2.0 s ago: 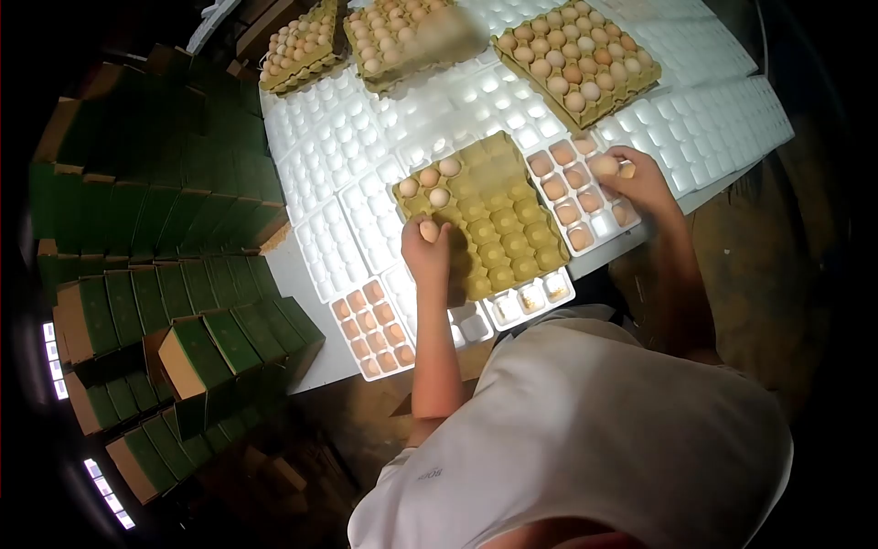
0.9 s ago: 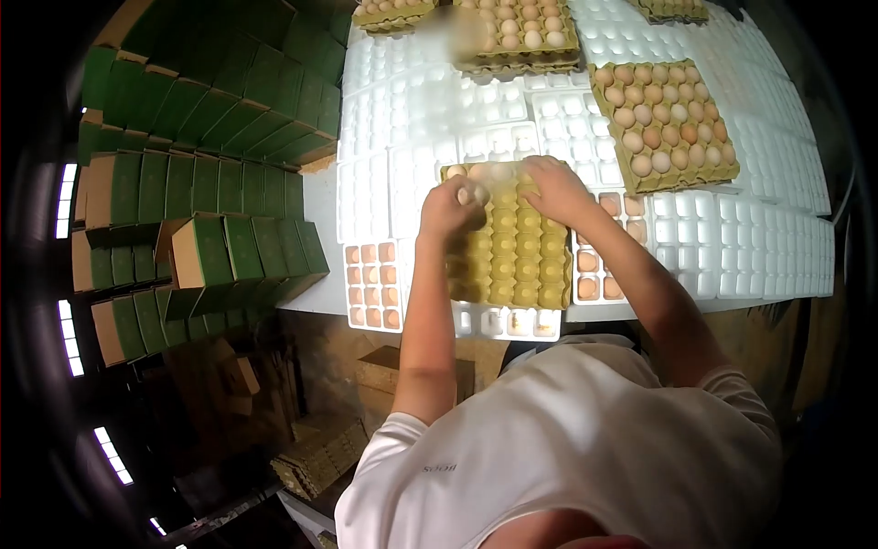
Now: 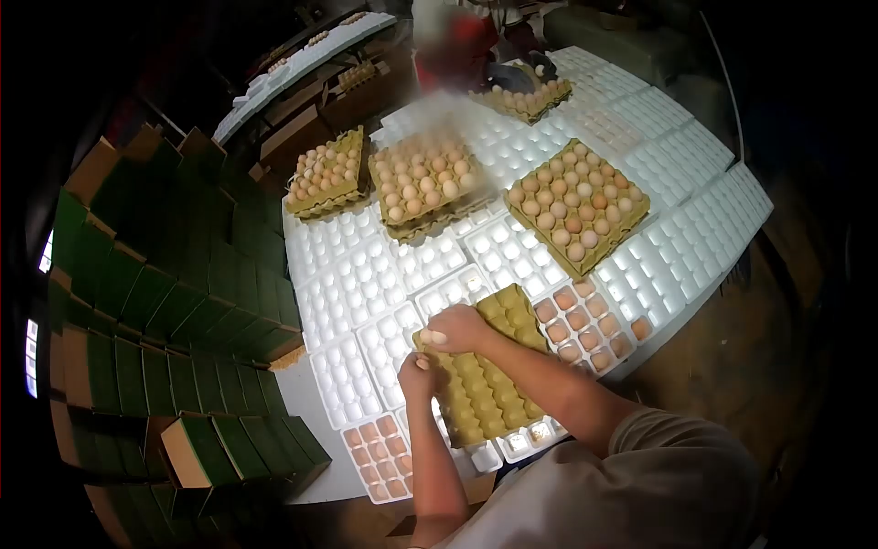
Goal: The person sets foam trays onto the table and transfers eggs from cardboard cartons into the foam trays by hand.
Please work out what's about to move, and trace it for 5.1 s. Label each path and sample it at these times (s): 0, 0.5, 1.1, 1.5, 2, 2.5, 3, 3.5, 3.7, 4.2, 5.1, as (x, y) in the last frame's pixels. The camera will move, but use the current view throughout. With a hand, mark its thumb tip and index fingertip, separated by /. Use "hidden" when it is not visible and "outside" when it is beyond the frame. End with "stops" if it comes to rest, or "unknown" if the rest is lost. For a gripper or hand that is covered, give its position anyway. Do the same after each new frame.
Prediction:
yellow-green cardboard egg tray: (487, 371) (490, 367) (543, 341) (569, 339) (565, 339) (596, 307) (525, 358) (484, 381) (491, 389) (536, 394) (670, 181)
light tan egg: (423, 364) (413, 366) (503, 281) hidden hidden hidden (453, 338) (430, 421) (440, 429) (494, 462) (588, 342)
three pale and tan eggs: (436, 335) (436, 327) (495, 256) (509, 258) (525, 259) (538, 261) (559, 294) (643, 285) (638, 282) stops
left hand: (434, 365)/(424, 361) (429, 364)/(420, 360) (538, 273)/(533, 269) (586, 245)/(585, 245) (586, 251)/(574, 248) (567, 253)/(567, 252) (454, 338)/(450, 330) (416, 406)/(404, 405) (420, 414)/(408, 414) (461, 437)/(453, 447) (635, 325)/(612, 323)
right hand: (430, 344)/(437, 332) (425, 338)/(431, 322) (518, 242)/(500, 237) (543, 239)/(521, 237) (524, 261)/(520, 258) (553, 260)/(540, 259) (589, 276)/(572, 272) (637, 289)/(643, 264) (644, 282)/(643, 267) (652, 299)/(649, 281) (706, 230)/(685, 226)

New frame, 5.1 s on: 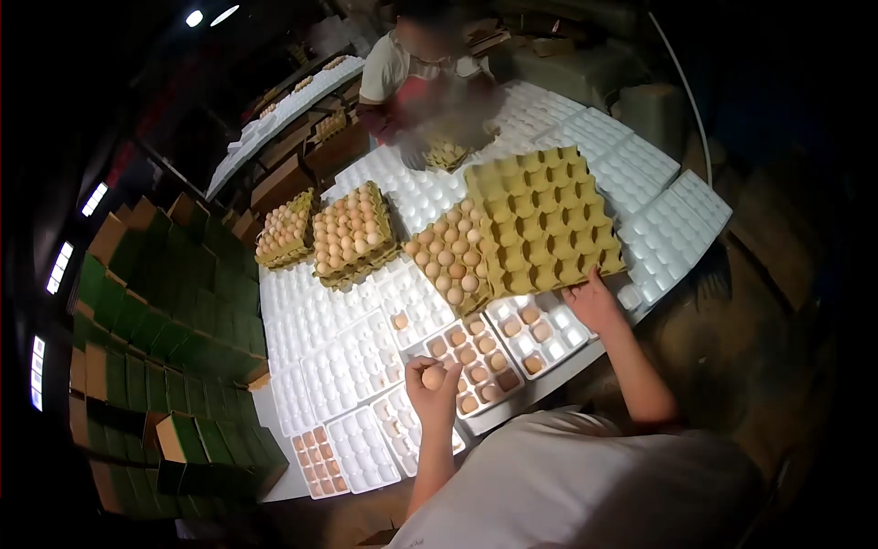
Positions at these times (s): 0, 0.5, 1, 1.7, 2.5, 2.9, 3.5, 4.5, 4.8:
yellow-green cardboard egg tray: (543, 220) (426, 148) stops
light tan egg: (434, 376) (522, 368) (567, 175) (567, 175) hidden hidden hidden hidden hidden
left hand: (458, 366)/(434, 362) (532, 377)/(508, 357) (496, 422)/(476, 411) (436, 411)/(408, 407) (438, 413)/(412, 412) stops
right hand: (585, 265)/(565, 262) (523, 361)/(516, 356) (559, 271)/(559, 263) (565, 323)/(573, 295) (570, 324)/(574, 298) stops

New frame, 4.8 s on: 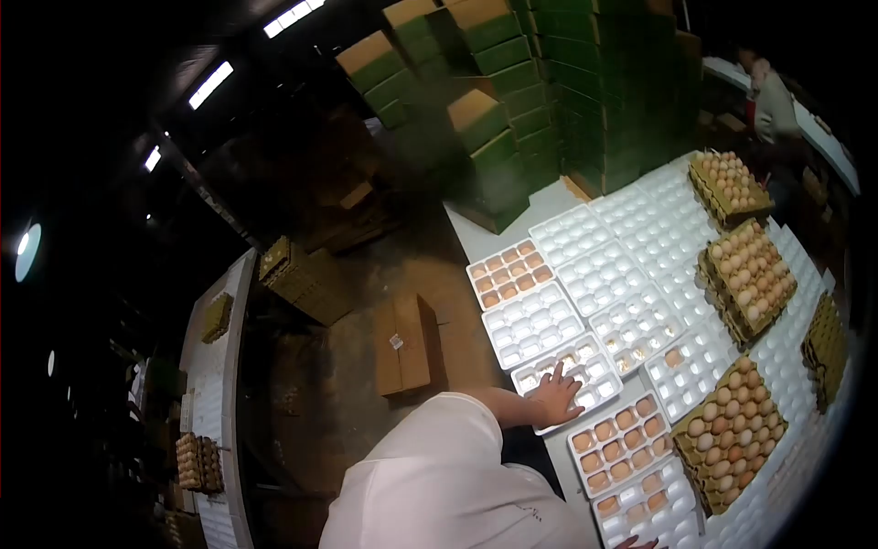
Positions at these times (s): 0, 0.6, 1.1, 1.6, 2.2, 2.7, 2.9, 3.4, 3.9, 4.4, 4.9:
left hand: (579, 408)/(576, 382) (580, 408)/(576, 382) (579, 408)/(575, 382) (578, 408)/(582, 379) (476, 396)/(472, 398) (489, 420)/(471, 423) (482, 403)/(471, 406) (487, 378)/(470, 385) (464, 308)/(453, 326) (497, 436)/(494, 436) (487, 433)/(486, 434)

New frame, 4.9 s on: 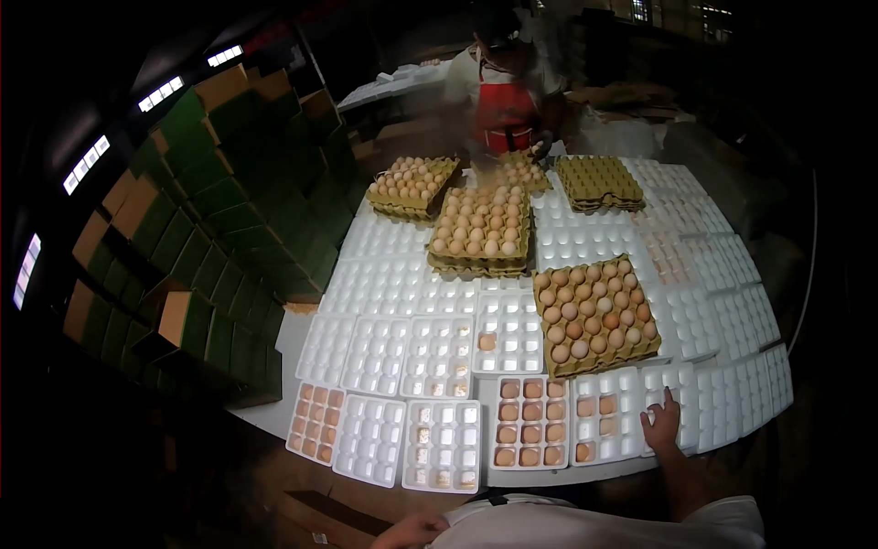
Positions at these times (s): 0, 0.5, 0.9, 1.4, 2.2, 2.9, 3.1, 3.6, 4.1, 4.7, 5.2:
pair of pale eggs: hidden hidden hidden hidden (553, 350) (560, 345) (557, 345) (560, 329) (579, 365) (601, 429) (607, 432)
light tan egg: hidden hidden hidden hidden (642, 313) (641, 329) (648, 331) (654, 353) (660, 376) (627, 445) (627, 445)
pale cream egg: hidden hidden hidden hidden hidden hidden hidden (629, 316) (653, 373) (634, 417) (631, 419)
left hand: (443, 531)/(443, 532) (460, 425)/(443, 402) (459, 425)/(443, 402) (457, 428)/(443, 403) (451, 425)/(443, 401) (575, 367)/(575, 345) (561, 356)/(563, 346) (588, 348)/(582, 340) (595, 364)/(585, 353) (613, 452)/(614, 436) (603, 350)/(609, 333)
right hand: (643, 417)/(651, 412) (646, 415)/(652, 410) (648, 415)/(653, 408) (649, 416)/(654, 408) (650, 414)/(654, 409) (652, 339)/(645, 322) (660, 335)/(655, 325) (632, 332)/(630, 331) (653, 386)/(655, 363) (633, 421)/(634, 408) (616, 350)/(617, 324)

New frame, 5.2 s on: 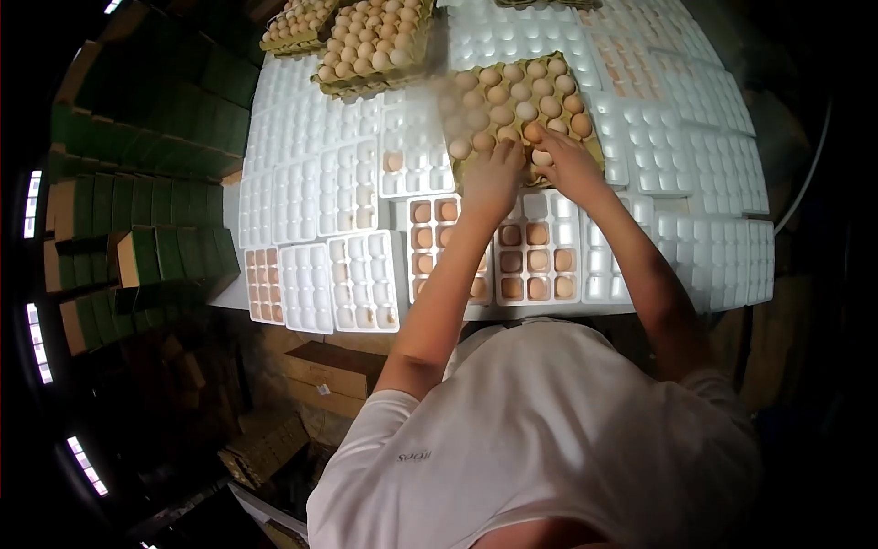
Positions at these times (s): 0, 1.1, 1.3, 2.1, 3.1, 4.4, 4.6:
light tan egg: (542, 156) (562, 232) stops
tan egg: (509, 156) (506, 208) (509, 205) hidden hidden hidden hidden
brown egg: (582, 125) (578, 127) (581, 127) (560, 206) stops
tan egg: (483, 143) (483, 143) (477, 135) (534, 207) hidden hidden hidden
left hand: (515, 171)/(520, 149) (512, 215)/(507, 206) (498, 152)/(496, 135) (540, 216)/(539, 205) (535, 234)/(534, 207) stops
right hand: (539, 169)/(538, 137) (581, 142)/(574, 123) (591, 141)/(579, 117) (588, 238)/(590, 227) (544, 218)/(552, 196) (652, 242)/(673, 209) (647, 255)/(666, 220)

